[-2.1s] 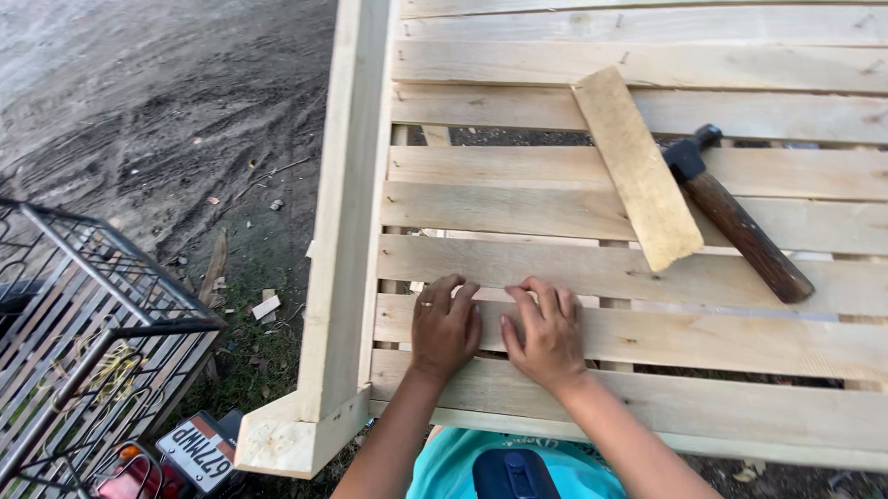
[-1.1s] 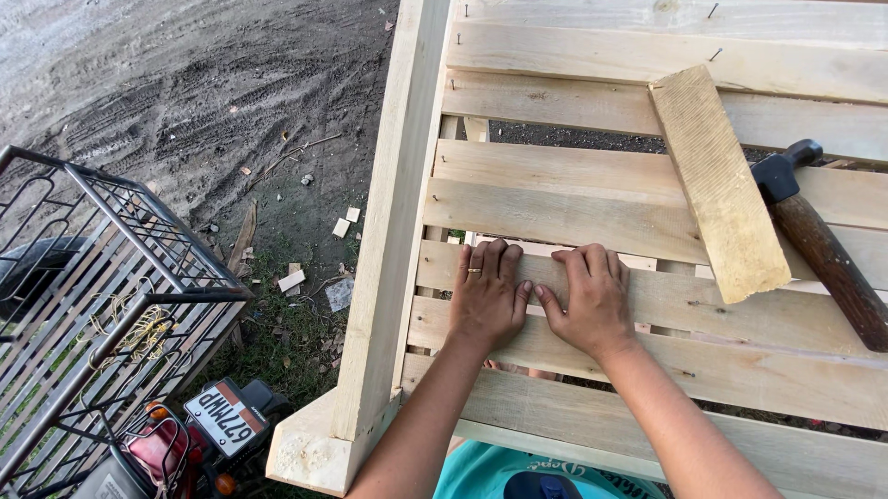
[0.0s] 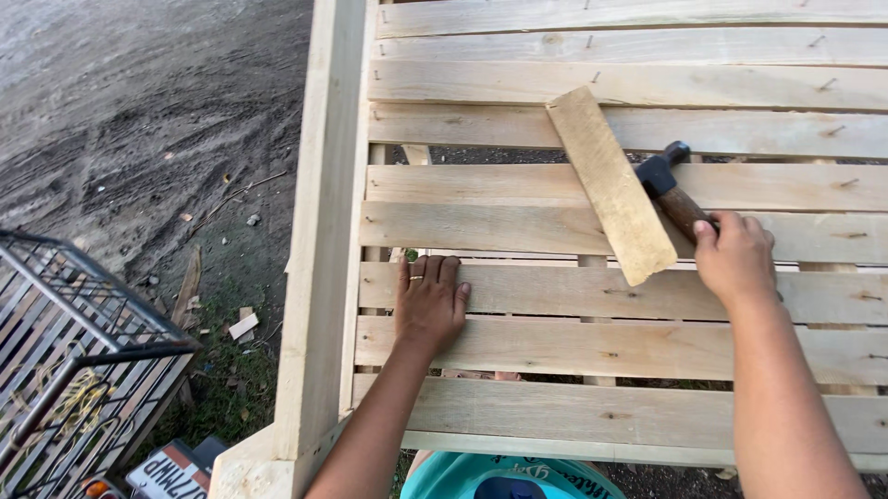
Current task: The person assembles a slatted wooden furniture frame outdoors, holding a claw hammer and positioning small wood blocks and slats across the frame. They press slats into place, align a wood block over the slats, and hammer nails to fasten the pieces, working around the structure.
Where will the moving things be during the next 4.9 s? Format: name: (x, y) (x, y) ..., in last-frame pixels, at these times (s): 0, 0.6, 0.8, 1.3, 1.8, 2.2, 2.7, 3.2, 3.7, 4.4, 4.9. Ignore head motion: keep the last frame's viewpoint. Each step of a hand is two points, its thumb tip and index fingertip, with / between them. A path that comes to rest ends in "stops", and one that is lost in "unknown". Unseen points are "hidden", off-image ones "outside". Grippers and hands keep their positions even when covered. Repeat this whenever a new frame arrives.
claw hammer with wooden handle: (690, 218) (735, 182) (513, 269) (437, 274) (444, 276) (466, 257) (434, 253) (433, 276) (433, 271) (594, 158) (592, 168)
pale wooden slat: (594, 229) (594, 229) (594, 229) (594, 229) (594, 229) (594, 229) (594, 229) (594, 229) (594, 229) (615, 230) (588, 227)
left hand: (466, 284)/(452, 259) (472, 275)/(459, 251) (475, 278)/(462, 253) (486, 283)/(476, 245) (488, 279)/(476, 244) (464, 282)/(454, 253) (406, 325)/(398, 321) (409, 336)/(397, 336) (420, 334)/(406, 337) (459, 222)/(452, 204) (462, 245)/(450, 213)
right hand: (684, 213)/(712, 199) (695, 202)/(699, 209) (500, 292)/(515, 281) (441, 305)/(450, 270) (437, 299)/(452, 263) (476, 286)/(489, 267) (440, 284)/(458, 262) (438, 295)/(452, 269) (450, 294)/(467, 272) (581, 177)/(592, 138) (496, 240)/(510, 202)

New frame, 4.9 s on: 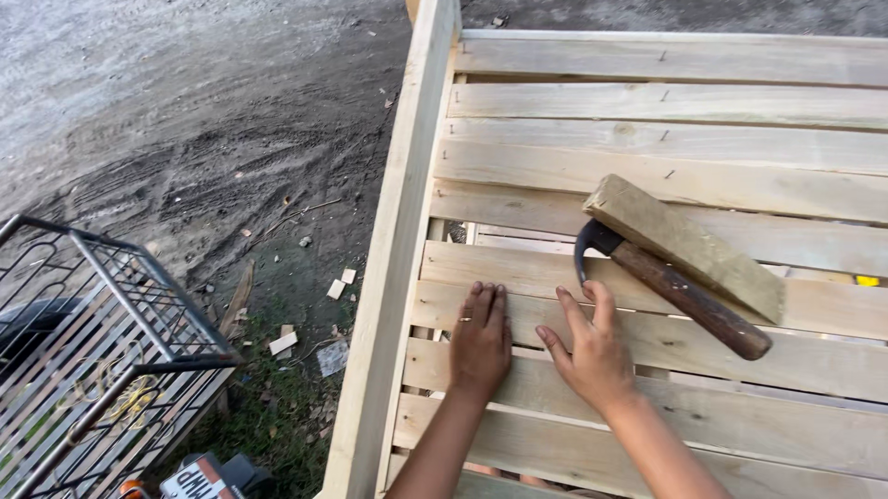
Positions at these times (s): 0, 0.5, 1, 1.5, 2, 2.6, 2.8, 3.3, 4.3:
rough wood block: (685, 247) (685, 247) (685, 247) (685, 247) (685, 247) (795, 168) (653, 248) (609, 262) (576, 294)
pale wooden slat: (652, 341) (631, 341) (629, 342) (665, 355) stops
right hand: (546, 326)/(564, 288) (539, 335)/(553, 302) (537, 338)/(551, 305) (599, 319)/(596, 305) (640, 271)/(648, 256) (703, 209)/(718, 143) (637, 272)/(602, 209) (591, 297)/(560, 258) (534, 238)/(530, 231)

